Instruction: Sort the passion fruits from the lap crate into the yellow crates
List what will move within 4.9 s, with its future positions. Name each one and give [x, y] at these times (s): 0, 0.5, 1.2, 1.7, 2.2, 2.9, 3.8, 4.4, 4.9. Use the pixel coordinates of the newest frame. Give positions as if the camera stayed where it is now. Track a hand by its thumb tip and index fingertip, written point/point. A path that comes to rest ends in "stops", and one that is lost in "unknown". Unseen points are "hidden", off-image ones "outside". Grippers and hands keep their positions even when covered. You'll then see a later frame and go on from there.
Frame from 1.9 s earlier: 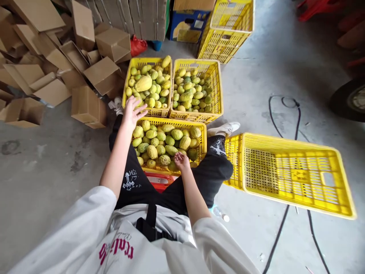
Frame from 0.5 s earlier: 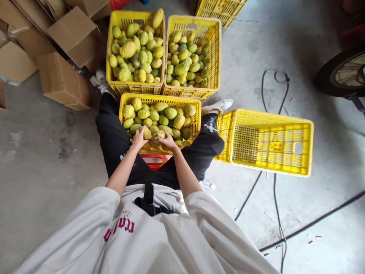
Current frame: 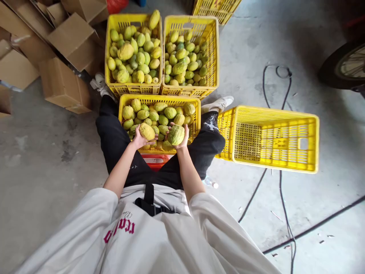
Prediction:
bumpy green fruit: [176, 135] [167, 135] [165, 134] [166, 136] [168, 136] [171, 135] [166, 134] [165, 136] [168, 131]
left hand: [140, 122]/[155, 131] [142, 125]/[153, 127] [143, 126]/[154, 128] [150, 129]/[154, 130] [149, 130]/[154, 129] [144, 129]/[149, 125] [150, 126]/[153, 129] [153, 131]/[152, 130] [146, 129]/[151, 125]
right hand: [183, 123]/[172, 124] [170, 128]/[164, 127] [170, 129]/[166, 128] [169, 129]/[161, 128] [171, 125]/[166, 128] [175, 124]/[167, 127] [171, 125]/[164, 125] [166, 128]/[166, 128] [175, 128]/[168, 124]

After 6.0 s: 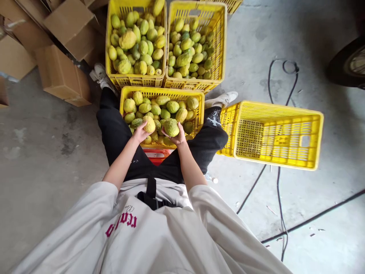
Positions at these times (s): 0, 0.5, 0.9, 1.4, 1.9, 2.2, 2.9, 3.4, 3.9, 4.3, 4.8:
yellow ridged fruit: [149, 125] [145, 127] [145, 124] [145, 127] [146, 125] [146, 125] [140, 126] [140, 114] [152, 60] [161, 57] [164, 64]
bumpy green fruit: [171, 128] [166, 132] [170, 127] [165, 132] [170, 129] [170, 129] [172, 128] [170, 113] [178, 86] [187, 59] [193, 59]
left hand: [146, 119]/[147, 118] [144, 119]/[146, 120] [142, 118]/[144, 117] [147, 119]/[145, 121] [143, 120]/[144, 118] [144, 119]/[144, 119] [135, 118]/[143, 118] [133, 105]/[141, 104] [154, 47]/[159, 48] [157, 36]/[170, 37] [166, 45]/[172, 52]
right hand: [174, 119]/[171, 121] [168, 126]/[166, 124] [175, 122]/[170, 121] [166, 125]/[165, 123] [174, 121]/[167, 122] [175, 124]/[169, 122] [178, 121]/[175, 122] [176, 103]/[170, 103] unknown

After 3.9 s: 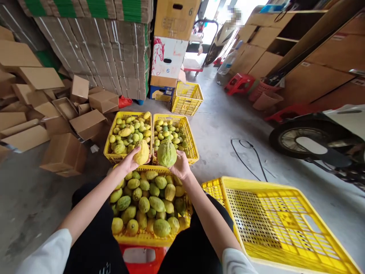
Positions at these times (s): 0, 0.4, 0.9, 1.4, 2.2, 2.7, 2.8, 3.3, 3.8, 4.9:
yellow ridged fruit: [141, 152] [149, 149] [151, 153] [153, 154] [152, 154] [150, 152] [150, 152] [154, 152] [150, 151] [152, 154]
bumpy green fruit: [163, 169] [167, 151] stops
left hand: [143, 146]/[147, 144] [146, 139]/[155, 138] [152, 144]/[157, 145] [149, 146]/[156, 143] [151, 148]/[155, 145] [155, 150]/[154, 142] [156, 151]/[154, 142] [155, 147]/[158, 143] [154, 145]/[156, 143] [152, 143]/[157, 143]

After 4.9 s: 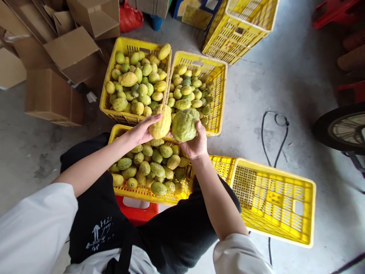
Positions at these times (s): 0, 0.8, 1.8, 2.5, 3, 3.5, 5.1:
yellow ridged fruit: [160, 122] [160, 122] [160, 124] [158, 120] [160, 124] [159, 126] [149, 167]
bumpy green fruit: [185, 125] [184, 122] [181, 125] [182, 122] [183, 123] [182, 125] [108, 94]
left hand: [163, 107]/[170, 106] [164, 112]/[169, 105] [169, 115]/[168, 110] [163, 110]/[168, 106] [158, 114]/[166, 111] [167, 117]/[170, 114] [173, 151]/[166, 152]
right hand: [196, 115]/[183, 110] [197, 110]/[184, 105] [187, 116]/[182, 114] [195, 114]/[185, 110] [196, 114]/[187, 112] [189, 115]/[182, 114] [183, 133]/[183, 130]

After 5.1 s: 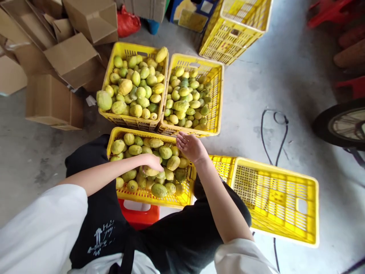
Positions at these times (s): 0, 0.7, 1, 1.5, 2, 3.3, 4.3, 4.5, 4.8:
yellow ridged fruit: [150, 169] [179, 126] [196, 126] stops
yellow-green oblong fruit: hidden hidden [132, 142] [132, 142] [122, 137] [174, 111] [165, 124] [169, 128] [167, 124]
round smoother green fruit: [175, 150] [175, 150] [175, 150] [175, 150] [167, 152] [189, 116] [179, 127] stops
left hand: [173, 153]/[166, 154] [174, 123]/[178, 123] [167, 149]/[164, 148] [134, 152]/[136, 148] [129, 146]/[134, 135] [161, 109]/[165, 100] [166, 119]/[165, 116] [157, 124]/[165, 121] [164, 122]/[165, 117]
right hand: [182, 135]/[181, 131] [193, 137]/[195, 133] [187, 138]/[189, 135] [168, 152]/[169, 147] [162, 159]/[165, 150] [207, 109]/[187, 106] [182, 121]/[172, 120] [177, 126]/[173, 116] [187, 123]/[176, 115]

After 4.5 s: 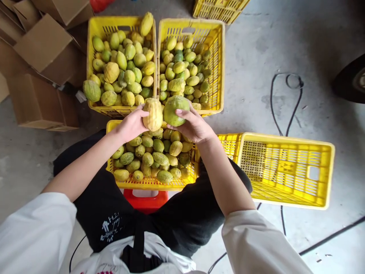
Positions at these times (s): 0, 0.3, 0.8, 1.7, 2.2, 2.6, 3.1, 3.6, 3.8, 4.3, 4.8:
yellow-green oblong fruit: [152, 114] [152, 110] [154, 114] [152, 106] [151, 105] [153, 111] [150, 108] [150, 113] [150, 110] [150, 111] [150, 107]
left hand: [150, 112]/[158, 107] [158, 108]/[158, 102] [156, 109]/[158, 106] [156, 108]/[149, 96] [153, 104]/[148, 90] [159, 109]/[160, 99] [157, 107]/[151, 91] [151, 108]/[153, 101] [157, 106]/[156, 98] [147, 101]/[155, 98] [157, 106]/[156, 90]
right hand: [171, 110]/[167, 99] [182, 105]/[170, 98] [175, 106]/[170, 101] [170, 107]/[168, 102] [177, 106]/[172, 99] [171, 106]/[171, 94] [179, 106]/[172, 95] [169, 105]/[171, 98] [179, 98]/[169, 97] [167, 106]/[169, 99] [179, 98]/[168, 98]

